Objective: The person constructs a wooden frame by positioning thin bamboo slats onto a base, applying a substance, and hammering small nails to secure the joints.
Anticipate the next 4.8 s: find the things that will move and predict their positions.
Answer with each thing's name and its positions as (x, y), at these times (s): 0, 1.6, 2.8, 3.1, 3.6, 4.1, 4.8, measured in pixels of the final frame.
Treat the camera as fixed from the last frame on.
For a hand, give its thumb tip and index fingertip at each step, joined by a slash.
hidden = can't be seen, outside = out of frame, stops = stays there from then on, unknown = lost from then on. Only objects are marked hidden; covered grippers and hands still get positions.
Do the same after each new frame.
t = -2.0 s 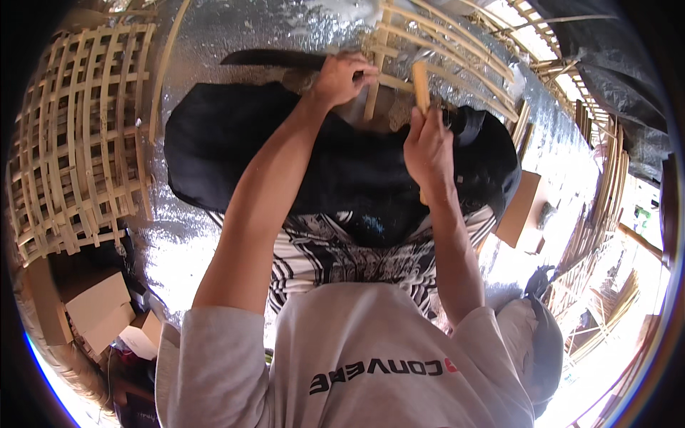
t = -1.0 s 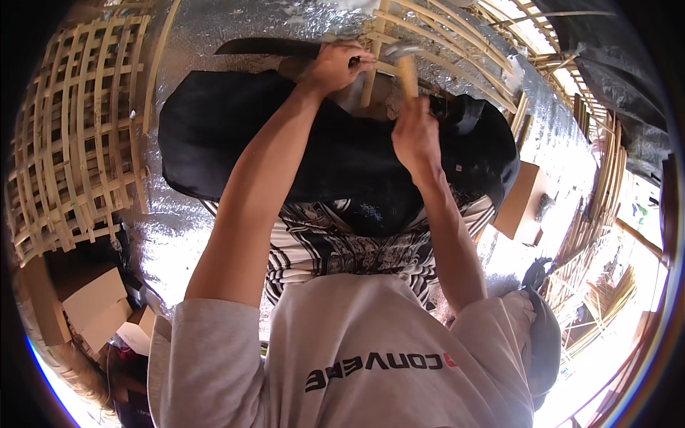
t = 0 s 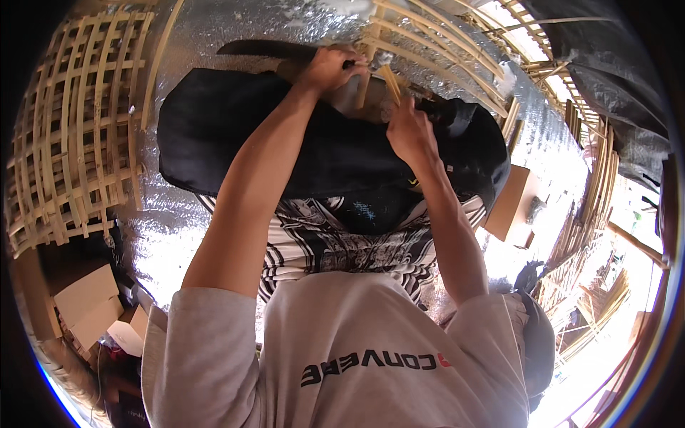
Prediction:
wooden-handled claw hammer: (399, 103) (396, 99) (396, 101) (393, 103) (404, 100) (411, 89) (411, 88)
comb-shaped bamboo slat frame: (424, 37) (424, 38) (421, 40) (423, 39) (423, 44) (423, 41) (421, 52)
left hand: (365, 73)/(364, 61) (361, 65)/(358, 72) (366, 81)/(351, 85) (368, 78)/(357, 82) (365, 80)/(356, 86) (365, 82)/(354, 83) (360, 80)/(351, 82)

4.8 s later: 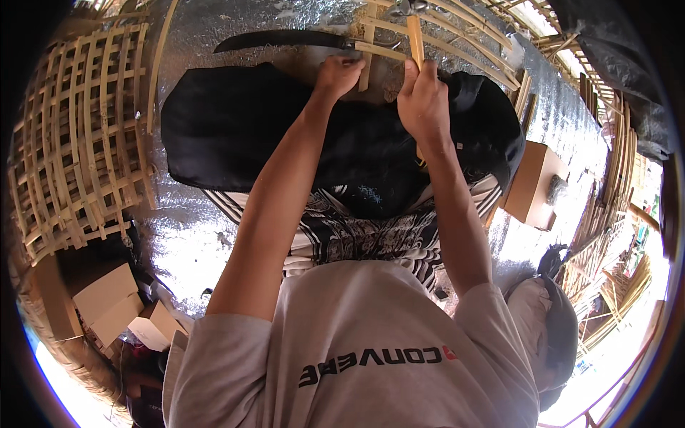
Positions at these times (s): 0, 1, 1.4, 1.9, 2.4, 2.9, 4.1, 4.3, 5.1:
wooden-handled claw hammer: (417, 66) (486, 227) (492, 226) (486, 221) stops
comb-shaped bamboo slat frame: (426, 30) (419, 22) stops
long thin bamboo slat: (529, 118) (529, 118) (529, 118) (537, 150) (524, 155) (584, 172) (506, 208) (503, 210) (546, 155)
flat pale bamboo slat: (523, 96) (523, 96) (523, 96) (523, 96) (523, 96) (523, 96) (523, 96) (523, 96) (512, 119)
left hand: (365, 63)/(357, 65) (363, 58)/(347, 52) (374, 57)/(373, 47) (373, 56)/(370, 48) (376, 58)/(374, 47) (360, 51)/(356, 33) (206, 28)/(200, 29) (171, 57)/(166, 57) (241, 58)/(236, 51)
right hand: (402, 71)/(414, 77) (473, 223)/(471, 228) (485, 205)/(498, 204) (486, 178)/(499, 177) (483, 188)/(490, 184) (546, 170)/(542, 164) (520, 187)/(518, 188) (510, 190)/(511, 185) (491, 160)/(492, 162)

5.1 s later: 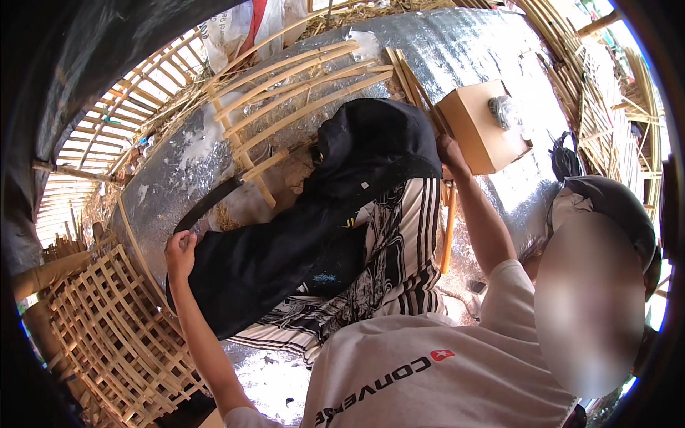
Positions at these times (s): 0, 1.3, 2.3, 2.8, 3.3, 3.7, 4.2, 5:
comb-shaped bamboo slat frame: (284, 96) (284, 96) (278, 96) (276, 96) (275, 95) (277, 96) (254, 93) (234, 123)
flat pale bamboo slat: (415, 94) (388, 111) (329, 136) (330, 138) (322, 141) (326, 141) (328, 137) (302, 139)
left hand: (193, 235)/(187, 231) (220, 201)/(216, 196) (254, 151)/(260, 166) (253, 154)/(244, 173) (232, 131)/(230, 154) (229, 125)/(230, 144) (197, 129)/(215, 146) (226, 196)/(219, 201)
right hand: (432, 142)/(436, 142) (391, 99)/(378, 97) (307, 148)/(304, 155) (304, 152)/(301, 152) (297, 162)/(298, 162) (297, 162)/(299, 162) (302, 153)/(303, 154) (286, 154)/(286, 154)

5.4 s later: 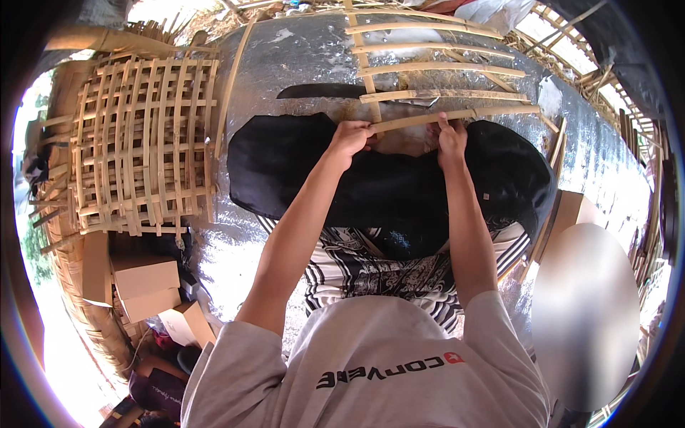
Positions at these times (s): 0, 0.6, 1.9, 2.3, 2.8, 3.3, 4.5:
black-bladed machete: (340, 91) (340, 91) (347, 108) (344, 108) stops
right hand: (441, 113)/(439, 114) (441, 113)/(440, 113) (411, 132)/(433, 116) (407, 141)/(415, 132) (427, 122)/(428, 131) stops

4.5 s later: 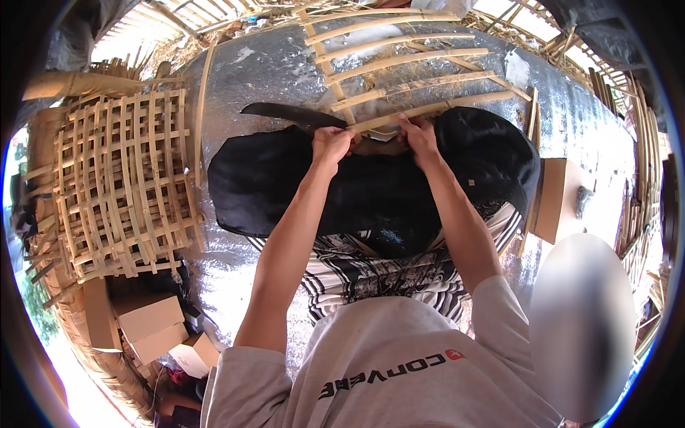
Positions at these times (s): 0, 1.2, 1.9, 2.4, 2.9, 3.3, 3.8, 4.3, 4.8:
right hand: (399, 115)/(397, 125) (403, 118)/(404, 131) (453, 118)/(454, 123) (582, 216)/(585, 217) (589, 211)/(588, 212) (585, 202)/(586, 205) (601, 212)/(598, 212) (521, 143)/(515, 140) (387, 145)/(389, 133)

